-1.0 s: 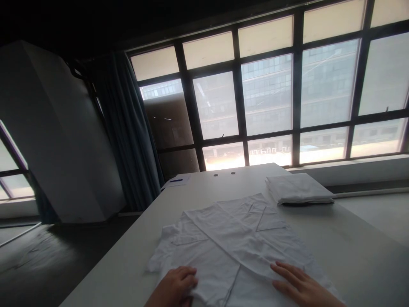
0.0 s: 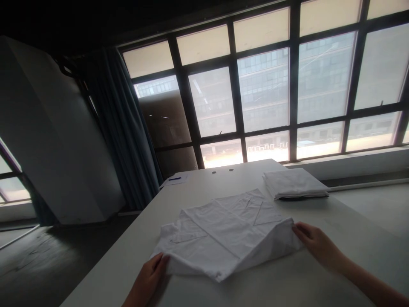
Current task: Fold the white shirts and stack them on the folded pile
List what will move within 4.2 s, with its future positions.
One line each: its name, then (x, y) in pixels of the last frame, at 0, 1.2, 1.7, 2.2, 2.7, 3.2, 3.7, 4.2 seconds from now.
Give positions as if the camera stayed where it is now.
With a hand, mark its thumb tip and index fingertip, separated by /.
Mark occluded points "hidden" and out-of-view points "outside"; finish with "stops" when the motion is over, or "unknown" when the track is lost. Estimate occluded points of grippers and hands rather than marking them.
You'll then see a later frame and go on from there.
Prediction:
right hand: (293, 230)/(294, 237) (288, 224)/(289, 225) (288, 225)/(287, 224) (289, 225)/(286, 224) (274, 242)/(268, 225) (276, 241)/(271, 224) (278, 242)/(272, 225) unknown

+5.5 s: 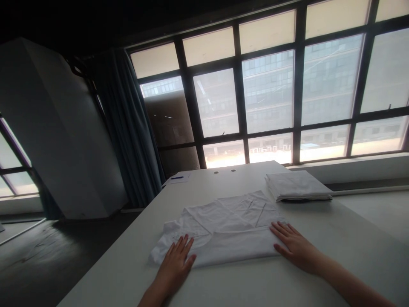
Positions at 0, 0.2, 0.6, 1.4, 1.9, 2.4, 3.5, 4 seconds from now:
white shirt: (229, 231) (229, 235) (234, 269) (236, 264) (236, 264) (239, 268) stops
left hand: (194, 256)/(194, 239) (193, 260)/(193, 242) (187, 264)/(183, 270) (187, 235)/(182, 236) (184, 230)/(181, 233) (203, 257)/(210, 245) (223, 264)/(228, 261) (224, 260)/(230, 240)
right hand: (276, 247)/(269, 228) (278, 251)/(271, 234) (283, 255)/(297, 263) (280, 214)/(281, 214) (287, 210)/(288, 211) (310, 251)/(304, 248) (314, 252)/(312, 257) (309, 244)/(301, 237)

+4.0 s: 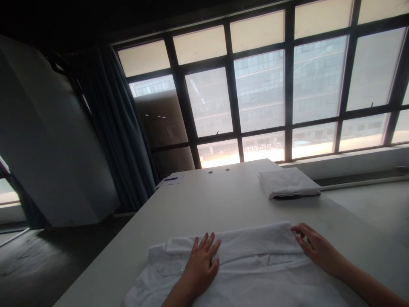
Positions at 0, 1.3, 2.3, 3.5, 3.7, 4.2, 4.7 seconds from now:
left hand: (216, 261)/(222, 240) (189, 249)/(186, 236) (223, 269)/(225, 268) (223, 261)/(229, 258) (229, 278)/(229, 253) (216, 272)/(209, 244) (206, 254)/(202, 237)
right hand: (298, 240)/(291, 234) (284, 239)/(282, 224) (264, 255)/(269, 262) (284, 236)/(281, 233) (256, 260)/(250, 239) (274, 246)/(272, 231) (256, 261)/(250, 239)

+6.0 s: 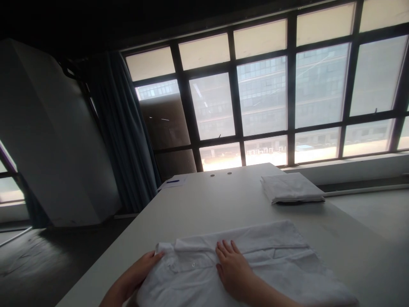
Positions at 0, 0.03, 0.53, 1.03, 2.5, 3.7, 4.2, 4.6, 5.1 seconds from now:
white shirt: (240, 269) (239, 269) (253, 267) (261, 266) (262, 268) (265, 264) (262, 242) stops
left hand: (166, 253)/(168, 258) (166, 253)/(168, 258) (189, 225)/(196, 228) (220, 226)/(219, 229) (212, 232)/(212, 236) (212, 231)/(213, 232) (226, 268)/(225, 262) (211, 270)/(219, 269) (207, 272)/(217, 268)
right hand: (218, 266)/(212, 249) (218, 266)/(212, 250) (218, 263)/(218, 261) (242, 219)/(239, 229) (233, 229)/(238, 230) (242, 298)/(232, 284) (240, 264)/(236, 255) (253, 265)/(244, 262) (251, 271)/(243, 272)

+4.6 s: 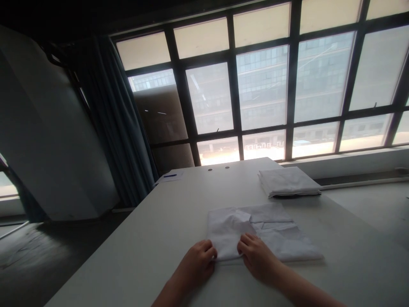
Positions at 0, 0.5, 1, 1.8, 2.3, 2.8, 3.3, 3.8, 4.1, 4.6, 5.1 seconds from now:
white shirt: (259, 235) (258, 235) (256, 233) (254, 234) (253, 235) (256, 255) (253, 255) (254, 256) (254, 257) (247, 259) (247, 260)
left hand: (207, 263)/(215, 262) (203, 265)/(213, 261) (205, 262)/(211, 254) (218, 278)/(225, 267) (223, 271)/(226, 248) (237, 285)/(236, 244) (239, 302)/(237, 247) (231, 268)/(232, 241) (221, 251)/(221, 234) (211, 236)/(210, 242) (216, 241)/(218, 242)
right hand: (249, 257)/(240, 254) (247, 263)/(239, 264) (248, 262)/(240, 264) (244, 266)/(242, 265) (235, 277)/(227, 247) (233, 263)/(228, 248) (250, 237)/(244, 236) (230, 262)/(227, 240) (230, 270)/(227, 241) (226, 294)/(218, 253) (223, 298)/(213, 262)

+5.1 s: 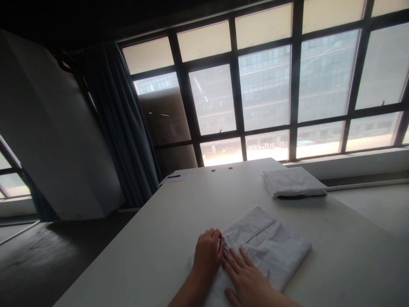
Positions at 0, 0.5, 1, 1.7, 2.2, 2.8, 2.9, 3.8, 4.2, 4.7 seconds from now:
white shirt: (253, 258) (251, 257) (252, 257) (253, 257) (255, 255) (261, 253) (263, 254) (246, 259) (243, 258) (246, 261)
left hand: (222, 240)/(223, 241) (238, 267)/(227, 235) unknown
right hand: (229, 296)/(219, 261) (268, 221)/(272, 217) unknown

